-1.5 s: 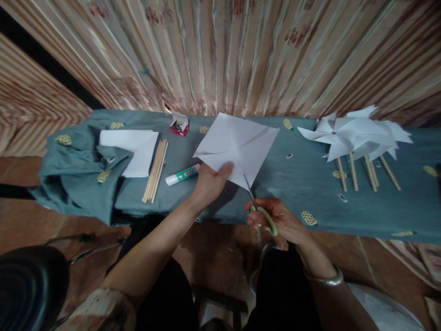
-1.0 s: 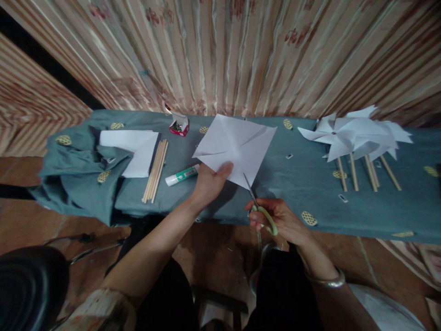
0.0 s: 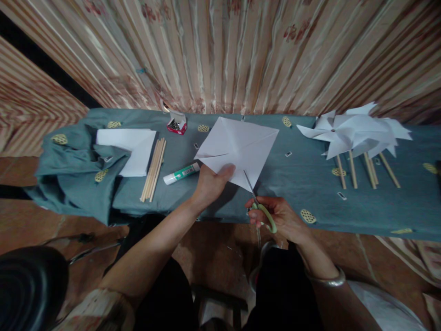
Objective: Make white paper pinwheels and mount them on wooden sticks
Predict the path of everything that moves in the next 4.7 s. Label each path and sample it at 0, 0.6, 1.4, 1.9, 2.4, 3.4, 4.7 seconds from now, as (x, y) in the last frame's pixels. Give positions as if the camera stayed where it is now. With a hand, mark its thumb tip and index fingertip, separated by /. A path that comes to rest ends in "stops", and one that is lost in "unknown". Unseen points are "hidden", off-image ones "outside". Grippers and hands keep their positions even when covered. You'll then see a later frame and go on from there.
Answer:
white paper square: (238, 151) (243, 156) (246, 159) (248, 162) (248, 162) (236, 157) (234, 167)
green-handled scissors: (256, 202) (256, 203) (259, 202) (260, 201) (261, 202) (265, 208) (293, 189)
left hand: (235, 165)/(231, 158) (238, 170)/(236, 163) (241, 175)/(238, 168) (244, 178)/(240, 170) (244, 178)/(239, 169) (233, 172)/(227, 156) (227, 202)/(231, 183)
right hand: (245, 215)/(247, 211) (245, 216)/(247, 211) (246, 215)/(248, 210) (249, 211)/(248, 212) (249, 212)/(249, 211) (257, 224)/(260, 218) (239, 181)/(235, 169)

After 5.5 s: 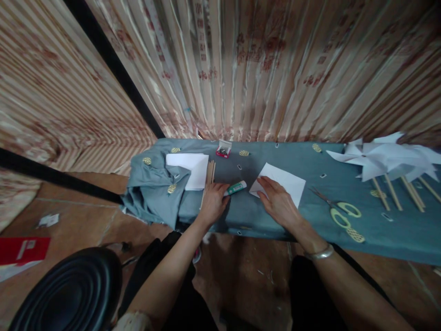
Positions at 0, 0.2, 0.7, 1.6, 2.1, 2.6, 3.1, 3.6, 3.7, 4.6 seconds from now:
green and white glue stick: (233, 188) (237, 187) (282, 192) (308, 177) (299, 180) (297, 181) (296, 185) stops
white glue cap: (234, 196) (237, 198) (245, 201) (239, 189) stops
left hand: (227, 196)/(231, 187) (233, 195)/(234, 186) (255, 204)/(252, 193) (290, 224)/(291, 203) stops
right hand: (260, 192)/(256, 180) (254, 191)/(252, 179) (286, 185)/(282, 189) (297, 179)/(299, 177) (295, 179)/(295, 177) (291, 182)/(291, 177) (290, 188)/(288, 180) (291, 190)/(290, 182) stops

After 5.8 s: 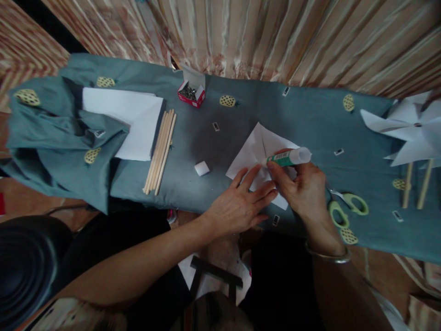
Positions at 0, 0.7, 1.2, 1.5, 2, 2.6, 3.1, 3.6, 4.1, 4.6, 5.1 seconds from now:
green and white glue stick: (288, 158) (290, 154) (298, 154) (308, 151) (292, 154) (288, 158) (300, 160) (297, 158) (294, 160) (326, 158) (323, 169)
left hand: (267, 219)/(278, 194) (267, 219)/(276, 194) (266, 218)/(277, 196) (265, 218)/(276, 196) (266, 219)/(276, 194) (267, 219)/(276, 194) (267, 218)/(277, 195) (266, 218)/(276, 195) (266, 218)/(277, 195) (267, 218)/(276, 193) (256, 204)/(265, 175)
right hand: (270, 164)/(273, 158) (271, 160)/(276, 157) (281, 156)/(280, 156) (291, 152)/(287, 153) (275, 159)/(277, 156) (271, 164)/(272, 157) (282, 162)/(281, 162) (280, 161)/(280, 160) (276, 164)/(276, 166) (318, 155)/(310, 151) (338, 162)/(312, 165)

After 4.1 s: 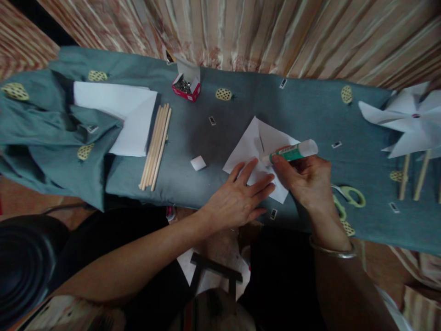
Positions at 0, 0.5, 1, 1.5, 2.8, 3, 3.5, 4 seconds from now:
green and white glue stick: (291, 153) (321, 150) (318, 160) (294, 181) (262, 193) (242, 168) (195, 146) (195, 146)
white glue cap: (198, 163) (198, 163) (198, 163) (209, 164) (239, 193) (221, 173) (178, 153) (178, 153)
left hand: (263, 212)/(274, 188) (264, 212)/(273, 187) (252, 197)/(262, 168) (215, 172)/(215, 160) (249, 201)/(252, 184) (227, 179)/(228, 165) (227, 182)/(231, 162) (261, 190)/(259, 186)
right hand: (272, 157)/(273, 160) (315, 146)/(307, 143) (334, 153)/(309, 156) (303, 176)/(292, 171) (269, 197)/(264, 187) (288, 187)/(280, 173) (289, 196)/(276, 179) (294, 196)/(278, 180)

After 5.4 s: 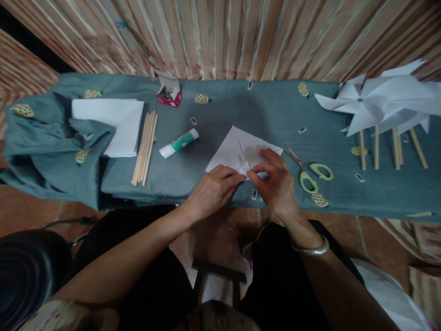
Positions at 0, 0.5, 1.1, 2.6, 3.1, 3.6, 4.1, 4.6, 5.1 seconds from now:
white paper square: (243, 158) (244, 158) (244, 158) (245, 157) (243, 159) (236, 159) (233, 158) (241, 164) (240, 163)
left hand: (239, 184)/(246, 178) (239, 183)/(245, 179) (239, 183)/(245, 179) (239, 184)/(245, 181) (239, 185)/(244, 179) (213, 165)/(222, 164) (236, 186)/(235, 184) (239, 191)/(237, 190) (238, 195)/(242, 191)
right hand: (250, 171)/(248, 173) (250, 170)/(250, 174) (250, 170)/(248, 171) (247, 172)/(232, 165) (268, 152)/(266, 138) (274, 168)/(268, 161) (273, 171)/(262, 165) (257, 177)/(255, 177) (246, 173)/(245, 174)

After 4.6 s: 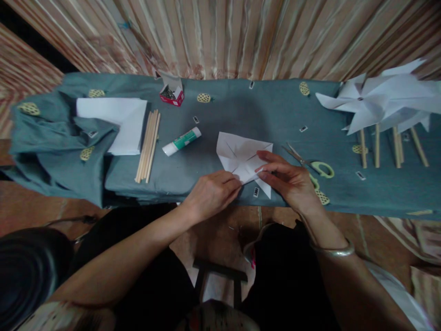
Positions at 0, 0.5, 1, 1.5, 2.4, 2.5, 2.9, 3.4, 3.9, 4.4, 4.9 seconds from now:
left hand: (241, 188)/(239, 187) (240, 192)/(244, 188) (240, 193)/(244, 189) (241, 192)/(243, 190) (242, 192)/(245, 189) (240, 192)/(244, 190) (241, 193)/(245, 187) (218, 171)/(225, 168) (242, 190)/(240, 181) (233, 186)/(233, 186) (228, 190)/(230, 189)
right hand: (259, 174)/(257, 174) (248, 170)/(246, 171) (246, 171)/(246, 170) (247, 171)/(243, 169) (247, 181)/(231, 166) (246, 180)/(230, 167) (263, 162)/(251, 147) (269, 156)/(262, 146) (272, 164)/(264, 158) (275, 182)/(257, 169) (264, 190)/(259, 186)

